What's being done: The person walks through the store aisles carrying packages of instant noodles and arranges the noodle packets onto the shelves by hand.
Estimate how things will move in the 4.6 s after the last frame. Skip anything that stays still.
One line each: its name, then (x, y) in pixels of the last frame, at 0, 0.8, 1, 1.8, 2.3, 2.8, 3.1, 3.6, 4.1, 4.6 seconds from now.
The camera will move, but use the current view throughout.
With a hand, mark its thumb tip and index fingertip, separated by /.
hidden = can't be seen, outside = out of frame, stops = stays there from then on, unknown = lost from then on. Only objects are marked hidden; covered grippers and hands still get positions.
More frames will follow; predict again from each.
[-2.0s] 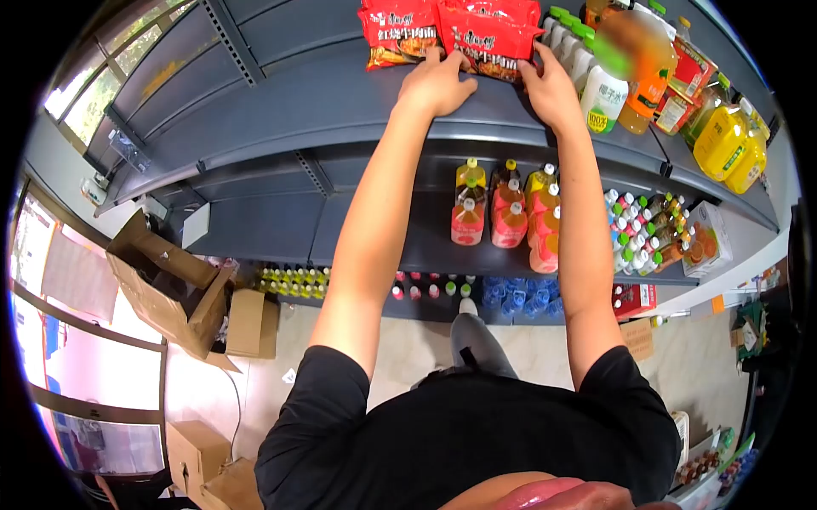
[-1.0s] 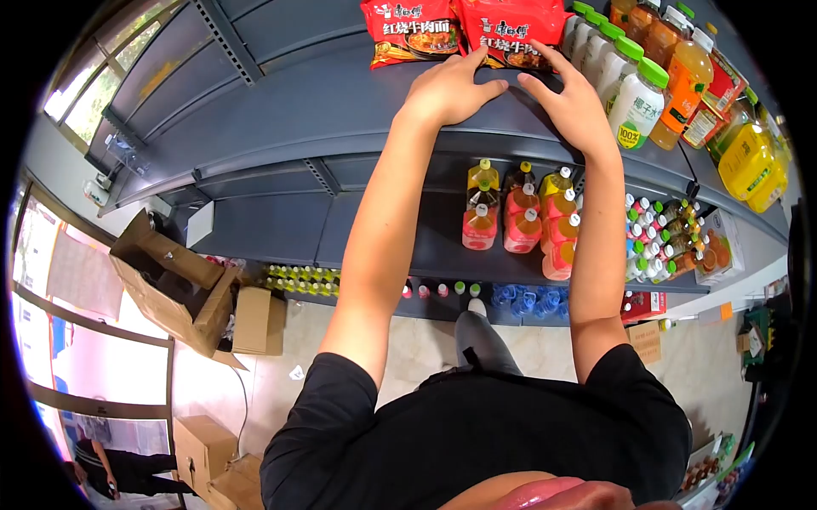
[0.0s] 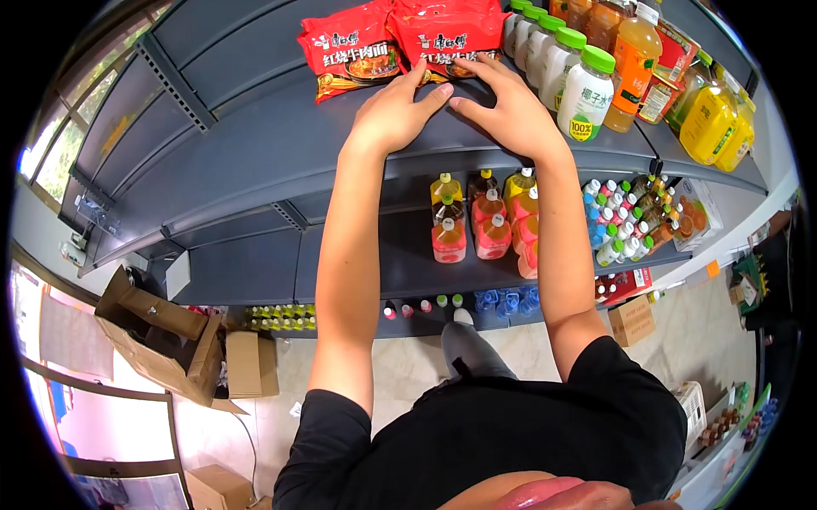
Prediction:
left hand: (449, 90)/(415, 62) (448, 95)/(416, 64) (448, 99)/(415, 63) (451, 103)/(413, 56) (455, 109)/(415, 57) (442, 104)/(401, 55) (439, 106)/(406, 64) (433, 105)/(411, 98) (434, 114)/(415, 109) (434, 108)/(417, 104)
right hand: (457, 104)/(462, 63) (461, 98)/(467, 58) (458, 99)/(465, 58) (459, 98)/(465, 57) (456, 100)/(467, 58) (456, 92)/(463, 69) (455, 90)/(464, 66) (464, 86)/(475, 92) (463, 89)/(477, 95) (461, 95)/(471, 97)

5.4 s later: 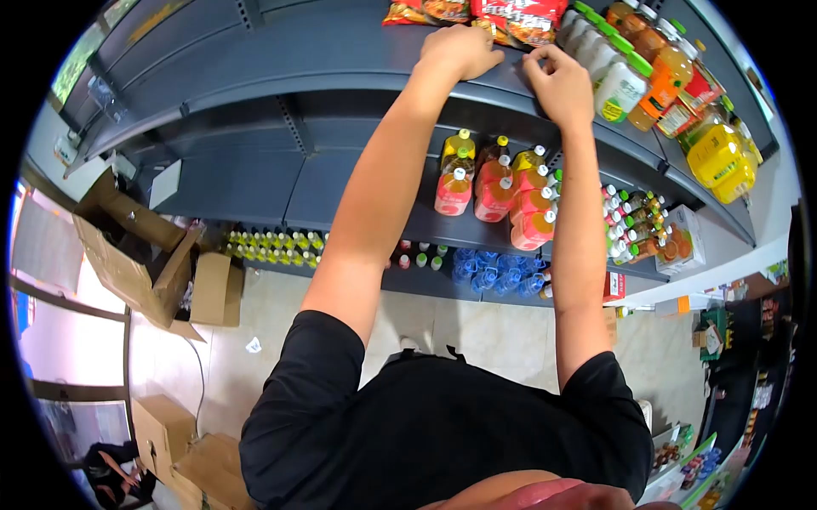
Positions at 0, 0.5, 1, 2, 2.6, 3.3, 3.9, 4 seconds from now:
left hand: (501, 56)/(476, 50) (541, 79)/(522, 77) (476, 417)/(471, 418) (555, 456)/(551, 453) outside outside outside outside
right hand: (526, 60)/(531, 60) (486, 432)/(487, 430) (477, 485)/(477, 484) outside/(469, 507) outside outside outside outside

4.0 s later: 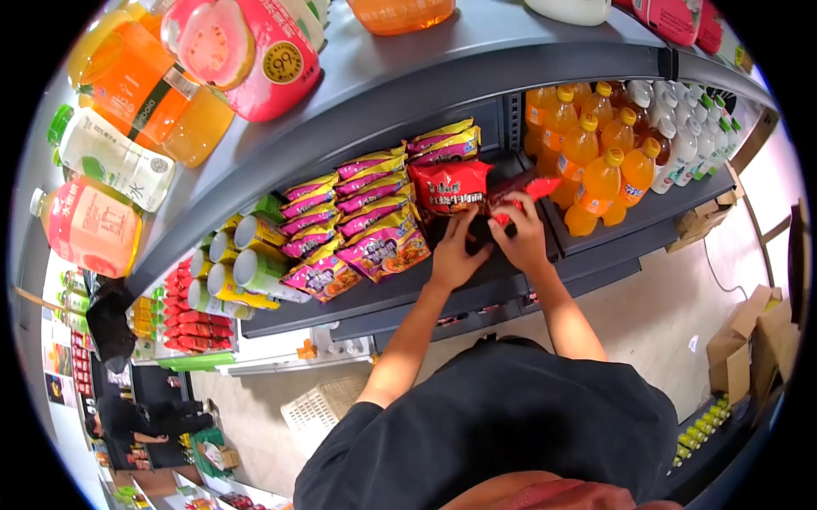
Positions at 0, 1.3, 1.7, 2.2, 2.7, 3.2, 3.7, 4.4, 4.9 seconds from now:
red instant noodle packet: (523, 195) (531, 250) (532, 321) (543, 398) (574, 433) (601, 442) (638, 424) outside hidden
left hand: (489, 248)/(476, 206) (490, 270)/(499, 252) (513, 332)/(519, 330) (548, 396)/(542, 396) (585, 433)/(582, 428) (618, 442)/(617, 435) (652, 420)/(647, 416) (700, 505)/(699, 504) unknown
right hand: (495, 221)/(500, 213) (528, 300)/(524, 276) (537, 365)/(544, 355) (553, 418)/(556, 413) (576, 453)/(574, 453) (593, 458)/(589, 461) (640, 443)/(636, 446) outside unknown

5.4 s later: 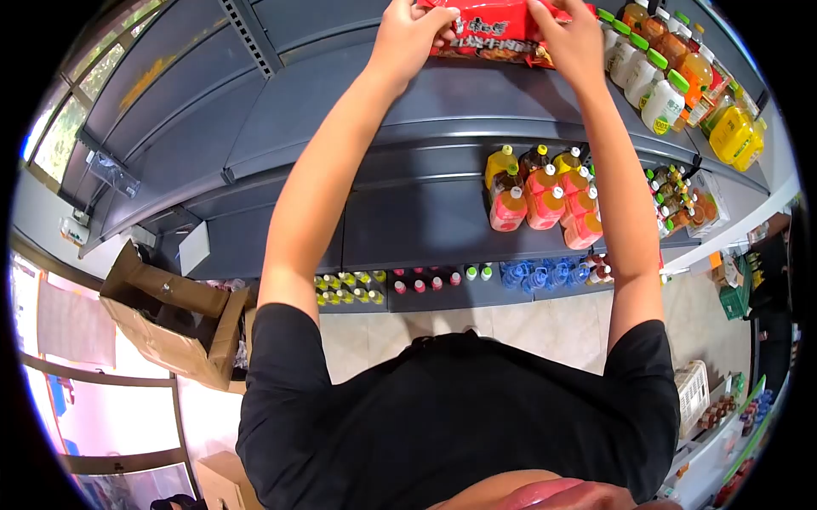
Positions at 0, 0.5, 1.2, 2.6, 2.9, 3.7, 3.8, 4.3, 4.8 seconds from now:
red instant noodle packet: (551, 38) (551, 38) (551, 38) (572, 67) (570, 71) (579, 73) (577, 72) (577, 48) (558, 25)
left hand: (451, 17)/outside (458, 31)/outside (477, 72)/(482, 50) (460, 67)/(464, 45) (465, 68)/(469, 52) (466, 71)/(465, 58) stops
right hand: (540, 4)/(543, 3) (536, 13)/(541, 11) (555, 14)/(554, 12) (582, 62)/(584, 48) (579, 83)/(588, 69) (576, 85)/(558, 41) (574, 87)/(553, 42) (570, 66)/(566, 11) (543, 47)/outside

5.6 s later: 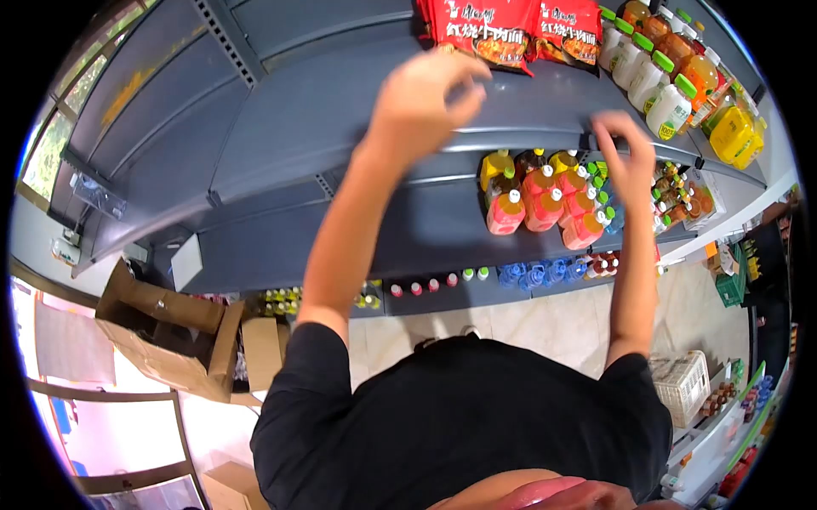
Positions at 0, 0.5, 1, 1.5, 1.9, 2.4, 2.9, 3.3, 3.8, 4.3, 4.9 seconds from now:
left hand: (477, 92)/(478, 78) (490, 320)/(495, 325) (449, 339)/(447, 339) (554, 334)/(551, 335) (576, 369)/(569, 368) (631, 388)/(626, 386) (623, 467)/(621, 464) outside unknown
right hand: (598, 130)/(600, 122) (505, 429)/(511, 429) (526, 390)/(525, 389) (553, 435)/(550, 435) (519, 447)/(515, 446) (580, 474)/(578, 472) (527, 477)/(524, 472) (543, 497)/(542, 494) (563, 508)/(563, 506) outside outside

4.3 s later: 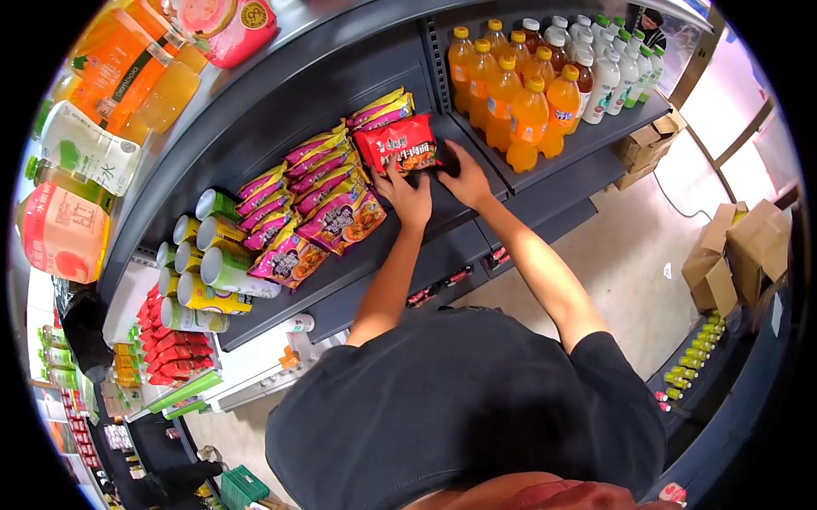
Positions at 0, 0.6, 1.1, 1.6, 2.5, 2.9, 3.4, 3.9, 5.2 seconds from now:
red instant noodle packet: (398, 147) (461, 178) (566, 315) (650, 384) (715, 444) hidden hidden hidden hidden
left hand: (423, 176)/(393, 156) (441, 184)/(424, 163) (549, 299)/(557, 287) (658, 364)/(664, 359) (713, 422)/(723, 422) unknown
right hand: (442, 170)/(449, 141) (476, 204)/(479, 190) (567, 331)/(571, 321) (636, 395)/(640, 392) (704, 452)/(706, 458) unknown

